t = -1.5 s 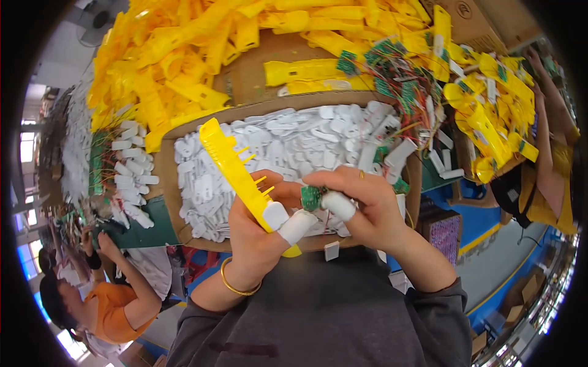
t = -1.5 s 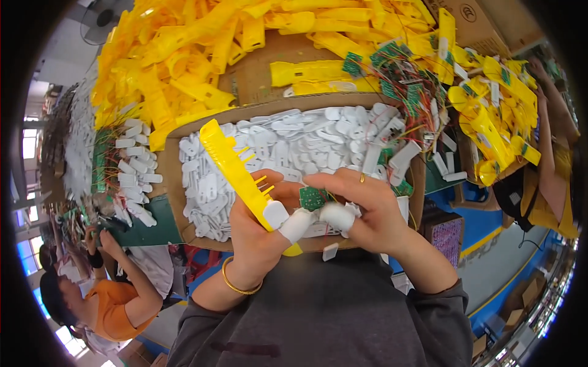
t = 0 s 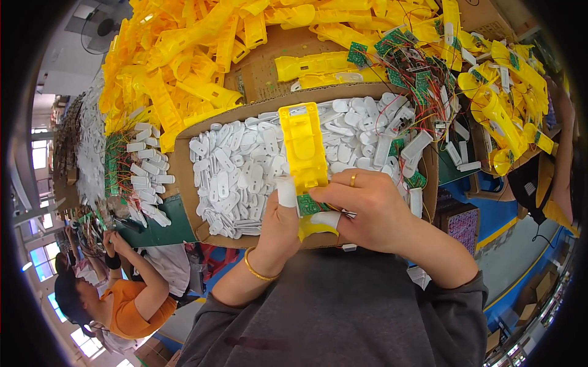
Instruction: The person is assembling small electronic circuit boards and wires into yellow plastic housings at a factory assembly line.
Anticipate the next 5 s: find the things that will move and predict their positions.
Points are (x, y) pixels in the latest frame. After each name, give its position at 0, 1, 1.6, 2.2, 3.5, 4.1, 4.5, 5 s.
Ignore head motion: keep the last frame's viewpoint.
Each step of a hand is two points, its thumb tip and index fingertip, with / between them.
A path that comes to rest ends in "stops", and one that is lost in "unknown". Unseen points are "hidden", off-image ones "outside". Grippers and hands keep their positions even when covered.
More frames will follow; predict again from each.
yellow plastic housing: (307, 167) (345, 156) (365, 146) (365, 150) hidden hidden hidden hidden
white plastic cover: hidden (321, 184) (337, 177) hidden hidden hidden hidden hidden
green circuit board with wires: (311, 205) hidden hidden (354, 195) hidden hidden hidden hidden
green circuit board with wires: hidden hidden hidden hidden (372, 193) (350, 158) stops
left hand: (284, 180)/(311, 162) (326, 202)/(326, 158) (338, 195)/(340, 150) (354, 200)/(358, 151) (355, 199)/(366, 182) (153, 116)/(152, 103) (161, 101)/(164, 83) (213, 148)/(212, 124)
right hand: (335, 211)/(317, 196) (333, 192)/(327, 172) (349, 185)/(340, 166) (365, 204)/(355, 169) (404, 217)/(387, 208) (403, 200)/(386, 182) (381, 204)/(381, 196) (365, 214)/(348, 200)

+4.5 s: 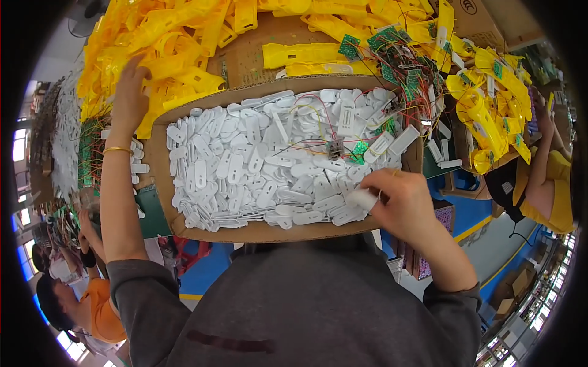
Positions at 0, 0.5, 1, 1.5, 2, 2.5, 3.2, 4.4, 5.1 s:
yellow plastic housing: hidden (214, 126) (300, 182) (280, 195) (190, 207) (240, 166) (275, 158) (318, 150) (330, 142)
white plastic cover: hidden hidden (317, 207) (285, 236) (247, 247) (264, 206) hidden hidden (305, 164)
green circuit board with wires: (335, 150) (335, 150) (335, 150) (335, 150) (345, 175) (315, 190) (288, 197) (308, 199) (309, 176)
left hand: (141, 83)/(145, 65) (196, 131)/(195, 106) (280, 170)/(300, 160) (312, 244)/(298, 182) (294, 228)/(245, 163) (302, 207)/(272, 151) (246, 170)/(292, 150) (308, 210)/(316, 154) (310, 184)/(312, 144)
right hand: (365, 196)/(365, 188) (350, 205)/(334, 191) (318, 202)/(321, 207) (343, 200)/(332, 190) (358, 189)/(326, 160) (330, 198)/(318, 176) (307, 205)/(299, 182) (325, 205)/(315, 177) (320, 182)/(311, 165)

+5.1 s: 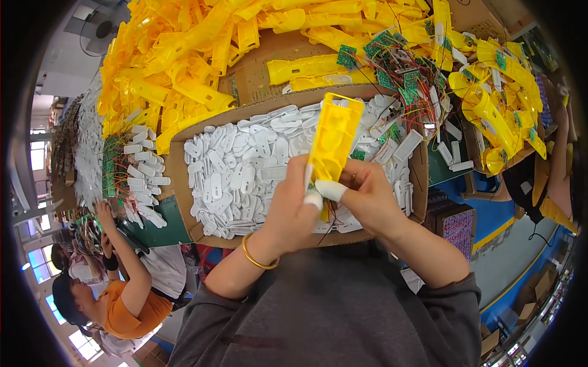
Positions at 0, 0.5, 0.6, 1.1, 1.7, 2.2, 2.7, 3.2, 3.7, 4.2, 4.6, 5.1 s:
yellow plastic housing: (332, 154) (361, 128) (453, 82) (508, 35) hidden hidden hidden hidden hidden hidden hidden hidden
white plastic cover: (309, 176) (329, 158) (444, 80) hidden hidden hidden hidden hidden hidden hidden hidden hidden
green circuit board with wires: (314, 187) (338, 172) hidden hidden hidden hidden hidden hidden hidden hidden hidden hidden
yellow plastic housing: hidden hidden hidden hidden (236, 158) (240, 179) (275, 188) (294, 192) (295, 200) (216, 203) (234, 187) (271, 179)
white plastic cover: hidden hidden hidden hidden hidden hidden (345, 185) (308, 218) (307, 229) (266, 239) (262, 211) (265, 194)
green circuit board with wires: hidden hidden hidden hidden (344, 157) (344, 157) (344, 157) (344, 157) (350, 162) (300, 214) (307, 192) (302, 206)
left hand: (314, 195)/(315, 157) (287, 159)/(307, 134) (266, 167)/(279, 131) (167, 142)/(166, 124) (222, 179)/(228, 156) (247, 200)/(221, 167) (265, 196)/(281, 175) (287, 195)/(307, 179) (332, 253)/(319, 201) (296, 228)/(256, 181) (300, 213)/(268, 174) (265, 178)/(292, 163)
right hand: (323, 193)/(315, 177) (365, 164)/(347, 134) (463, 102)/(438, 81) (528, 55)/(513, 39) (448, 107)/(444, 89) (345, 187)/(346, 175) (354, 192)/(355, 186) (314, 217)/(318, 218) (363, 174)/(366, 170) (333, 216)/(319, 200) (332, 202)/(311, 182) (324, 215)/(320, 189)

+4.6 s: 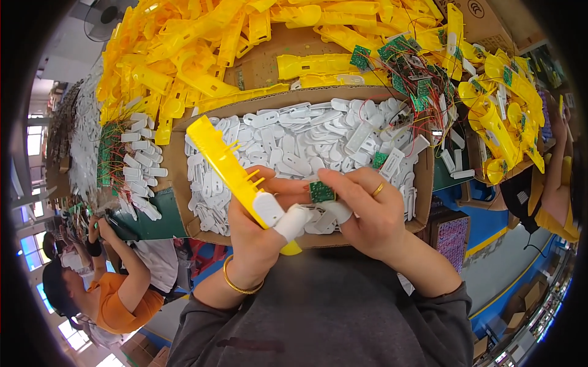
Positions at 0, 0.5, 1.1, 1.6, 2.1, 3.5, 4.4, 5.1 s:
yellow plastic housing: (239, 182) (278, 175) (293, 156) (333, 162) (336, 145) hidden hidden hidden
white plastic cover: (267, 208) (271, 191) (291, 197) (308, 203) (317, 178) hidden hidden hidden
green circuit board with wires: (322, 192) (319, 206) (306, 200) (318, 211) hidden hidden hidden hidden
yellow plastic housing: hidden hidden hidden hidden hidden hidden (317, 185) (257, 170)
white plastic cover: hidden hidden hidden hidden hidden hidden (316, 222) (273, 217)
green circuit board with wires: (379, 160) (379, 160) (379, 160) (379, 160) (379, 160) (379, 160) (379, 160) (368, 188)
left hand: (308, 212)/(275, 170) (273, 174)/(299, 160) (292, 192)/(308, 170) (323, 217)/(321, 166) (333, 201)/(326, 147) (186, 77)/(162, 71) (312, 189)/(316, 157) (312, 216)/(290, 165)
right hand: (339, 202)/(321, 181) (331, 215)/(332, 189) (322, 206)/(307, 191) (326, 213)/(317, 190) (338, 178)/(329, 161) (340, 185)/(337, 182) (323, 222)/(329, 224) (388, 184)/(384, 178)

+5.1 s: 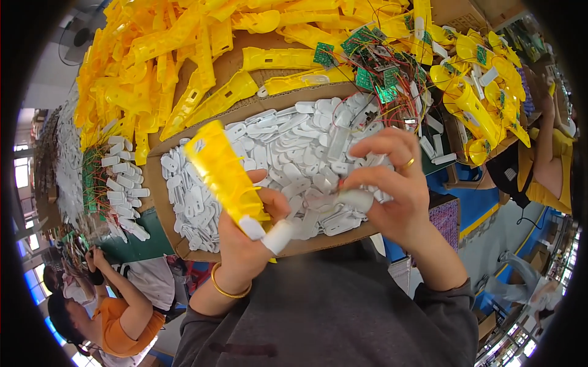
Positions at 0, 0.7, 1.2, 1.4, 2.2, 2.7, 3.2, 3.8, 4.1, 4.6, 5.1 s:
yellow plastic housing: (230, 182) (224, 184) (228, 172) (240, 172) (270, 165) (309, 156) (299, 140) (513, 49) hidden hidden hidden
white plastic cover: (251, 227) (247, 223) (247, 198) (252, 198) (273, 198) (287, 198) (281, 173) hidden hidden hidden hidden
green circuit board with wires: (342, 186) (298, 197) (292, 193) (288, 208) (277, 206) (294, 207) (290, 181) hidden hidden hidden hidden
yellow plastic housing: (185, 107) (185, 107) (185, 107) (185, 107) (185, 107) (185, 107) (185, 107) (185, 107) (196, 89) (181, 108) (195, 183)
left hand: (289, 221)/(262, 172) (283, 218)/(256, 173) (280, 198)/(255, 166) (234, 173)/(264, 154) (259, 182)/(280, 168) (299, 218)/(293, 160) (298, 193)/(289, 150) (215, 132)/(217, 113) (186, 97)/(187, 88) (195, 95)/(193, 101) (189, 220)/(199, 167)
right hand: (364, 179)/(358, 174) (312, 208)/(289, 181) (307, 201)/(288, 176) (302, 216)/(292, 192) (304, 209)/(282, 194) (305, 210)/(294, 186) (300, 187)/(289, 159) (537, 63)/(527, 52) (395, 157)/(376, 136) (340, 185)/(344, 176) (334, 200)/(319, 192)

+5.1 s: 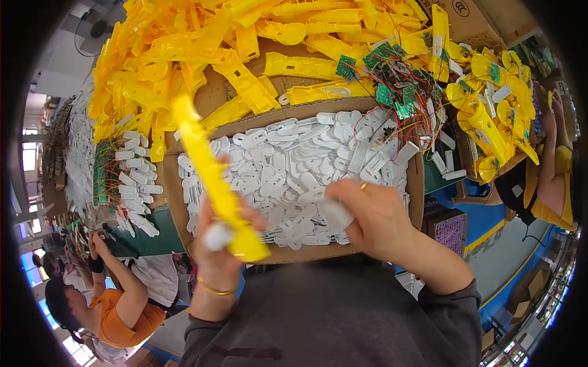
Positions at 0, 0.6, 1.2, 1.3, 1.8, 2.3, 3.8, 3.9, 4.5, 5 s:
yellow plastic housing: (217, 183) (296, 205) (328, 193) (306, 185) (261, 181) (257, 182) (348, 179) (350, 175) (525, 68) hidden
white plastic cover: hidden (307, 233) (337, 221) (324, 214) (286, 208) hidden (323, 215) (324, 210) hidden hidden
green circuit board with wires: hidden hidden hidden (410, 150) (319, 201) (310, 213) hidden hidden hidden hidden
left hand: (211, 220)/(222, 169) (285, 198)/(311, 192) (343, 230)/(325, 184) (334, 226)/(314, 179) (306, 214)/(276, 173) (256, 184)/(281, 173) (323, 235)/(316, 181) (326, 229)/(320, 180) (216, 114)/(211, 91) (246, 71)/(207, 48)
right hand: (349, 210)/(337, 201) (313, 231)/(315, 241) (413, 144)/(406, 137) (430, 141)/(423, 131) (327, 207)/(309, 189) (318, 225)/(313, 201) (326, 225)/(320, 206) (328, 219)/(322, 199) (538, 83)/(531, 73) (334, 224)/(315, 206)

